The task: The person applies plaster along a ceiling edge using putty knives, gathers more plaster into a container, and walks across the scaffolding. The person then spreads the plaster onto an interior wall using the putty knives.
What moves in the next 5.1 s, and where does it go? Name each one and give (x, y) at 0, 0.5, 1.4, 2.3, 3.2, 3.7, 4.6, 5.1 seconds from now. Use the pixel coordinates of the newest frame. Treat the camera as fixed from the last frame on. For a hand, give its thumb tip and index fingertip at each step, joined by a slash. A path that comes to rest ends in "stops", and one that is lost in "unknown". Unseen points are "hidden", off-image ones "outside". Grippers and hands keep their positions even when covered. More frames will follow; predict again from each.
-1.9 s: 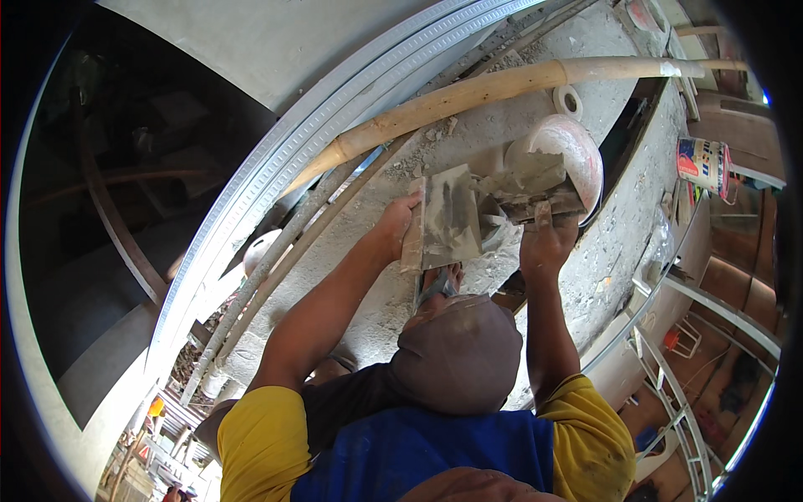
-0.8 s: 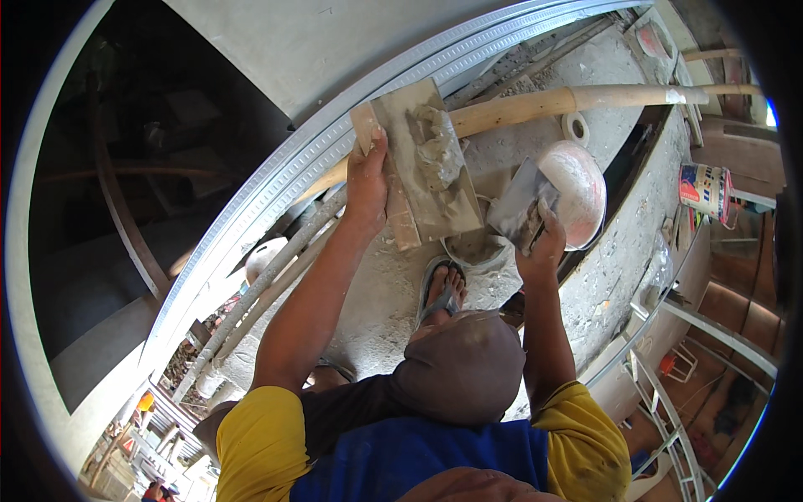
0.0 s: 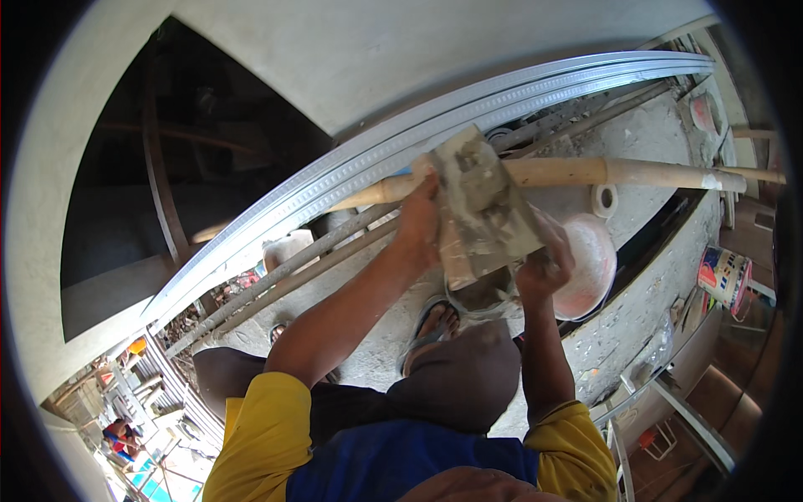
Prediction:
wide putty knife with wooden grip: (477, 210) (566, 184) (748, 196) hidden (708, 145) (653, 183) (617, 132) (622, 155)
small square metal putty blade: (542, 238) (595, 134) hidden hidden hidden hidden hidden (391, 83)
left hand: (437, 172)/(471, 177) (523, 121)/(558, 140) unknown
right hand: (541, 231)/(538, 214) (590, 173)/(583, 158) (743, 294)/(743, 235) unknown

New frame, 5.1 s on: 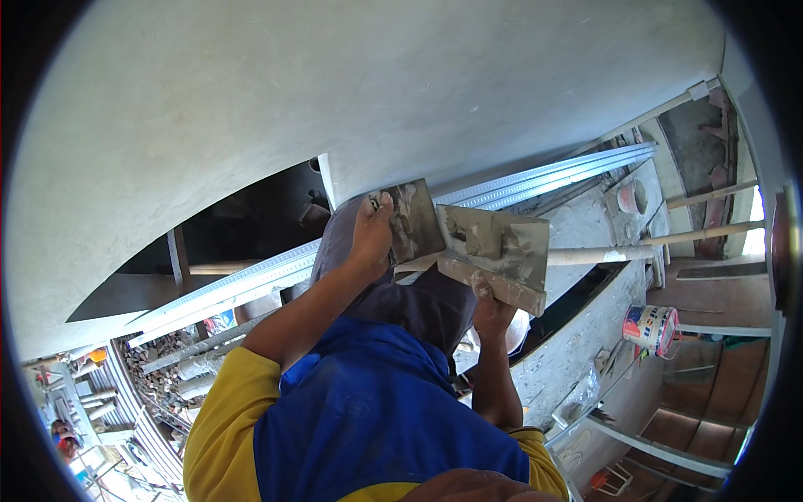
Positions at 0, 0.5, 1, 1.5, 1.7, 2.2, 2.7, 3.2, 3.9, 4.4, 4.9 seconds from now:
wide putty knife with wooden grip: (493, 255) (481, 256) (515, 251) (530, 227) (564, 216) (732, 72) hidden outside outside hidden outside
small square metal putty blade: (409, 222) (441, 231) (450, 185) (463, 172) (489, 81) (492, 68) (492, 71) (488, 62) (493, 68) (487, 64) (491, 57)
left hand: (390, 197)/(400, 194) (423, 200)/(437, 197) (436, 148)/(458, 155) (483, 132)/(479, 152) (492, 38)/(500, 63) (521, 22)/(522, 31) (512, 26)/(512, 30) (515, 17)/(505, 31) (511, 20)/(499, 29) (511, 16)/(502, 29) (519, 9)/(508, 23)
right hand: (481, 279)/(494, 262) (473, 271)/(479, 235) (512, 270)/(523, 241) (539, 258)/(535, 222) (559, 237)/(568, 206) (716, 95)/(721, 86) unknown

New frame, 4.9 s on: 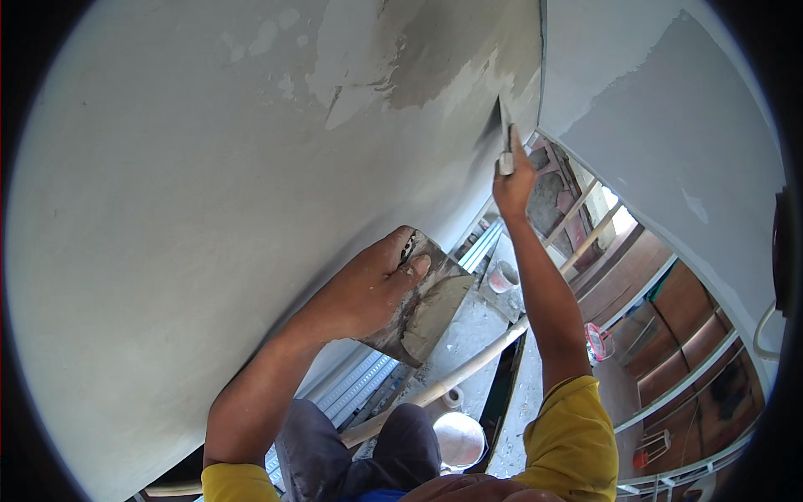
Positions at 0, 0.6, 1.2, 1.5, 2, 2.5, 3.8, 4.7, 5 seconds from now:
wide putty knife with wooden grip: (506, 136) (543, 55) (516, 135) (543, 84) (534, 84) (505, 146) (540, 64) (501, 127) (536, 59)
left hand: (432, 260)/(414, 259) (426, 260)/(405, 240) (427, 259)/(409, 262) (423, 260)/(408, 254) (424, 256)/(409, 256) (424, 261)/(412, 260) (413, 252)/(405, 255) (419, 254)/(417, 257) (416, 250)/(410, 253)
right hand: (502, 159)/(516, 126) (530, 89)/(544, 62) (513, 156)/(523, 123) (532, 113)/(546, 88) (522, 105)/(543, 79) (504, 159)/(517, 130) (530, 100)/(549, 67) (495, 159)/(513, 112) (524, 96)/(545, 57)

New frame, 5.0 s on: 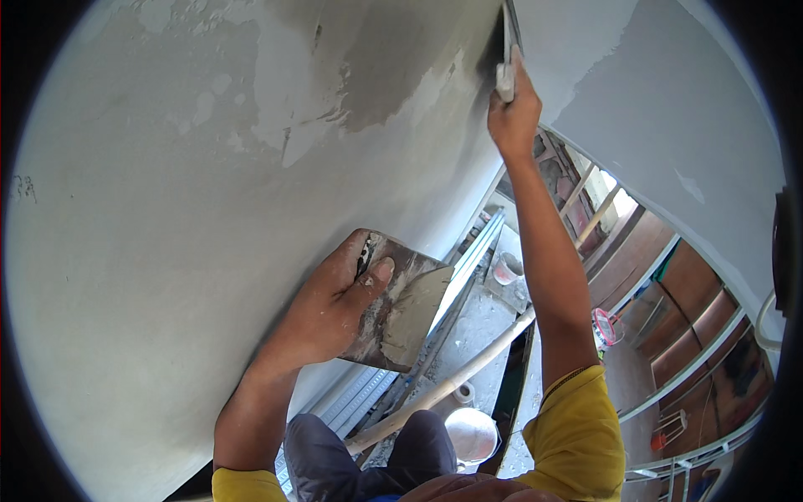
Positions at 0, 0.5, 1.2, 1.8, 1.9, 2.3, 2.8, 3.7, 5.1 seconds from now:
wide putty knife with wooden grip: (508, 53) (450, 162) (460, 325) (466, 332) (467, 317) (543, 214) (526, 25) (512, 35) (505, 44)
small square metal putty blade: (395, 301) (411, 297) (413, 306) (403, 306) (407, 305) (404, 299) (398, 298) (396, 304) (384, 305)
left hand: (393, 260)/(390, 263) (400, 250)/(406, 251) (398, 275)/(417, 277) (395, 270)/(392, 272) (399, 274)/(391, 273) (386, 265)/(381, 258) (386, 260)/(377, 248) (367, 269)/(371, 253) (356, 267)/(360, 253)
right hand: (500, 92)/(516, 49) (450, 184)/(466, 138) (468, 334)/(458, 316) (475, 364)/(452, 355) (475, 355)/(449, 344) (544, 234)/(540, 201) (519, 71)/(525, 57) (504, 80)/(517, 28) (498, 90)/(503, 44)

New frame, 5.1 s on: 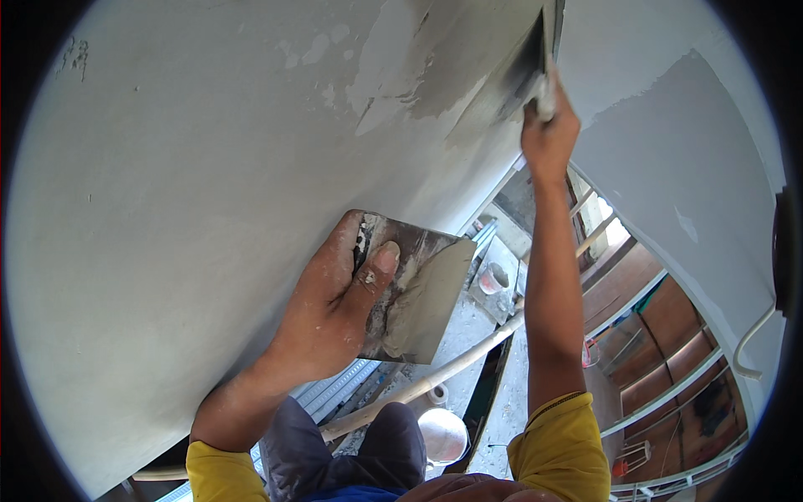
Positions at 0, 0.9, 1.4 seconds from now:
wide putty knife with wooden grip: (548, 65) (553, 46) (444, 184)
left hand: (393, 246)/(393, 234) (387, 241)/(385, 219) (401, 255)/(401, 248)
right hand: (533, 106)/(547, 65) (540, 81)/(561, 35) (429, 206)/(464, 162)

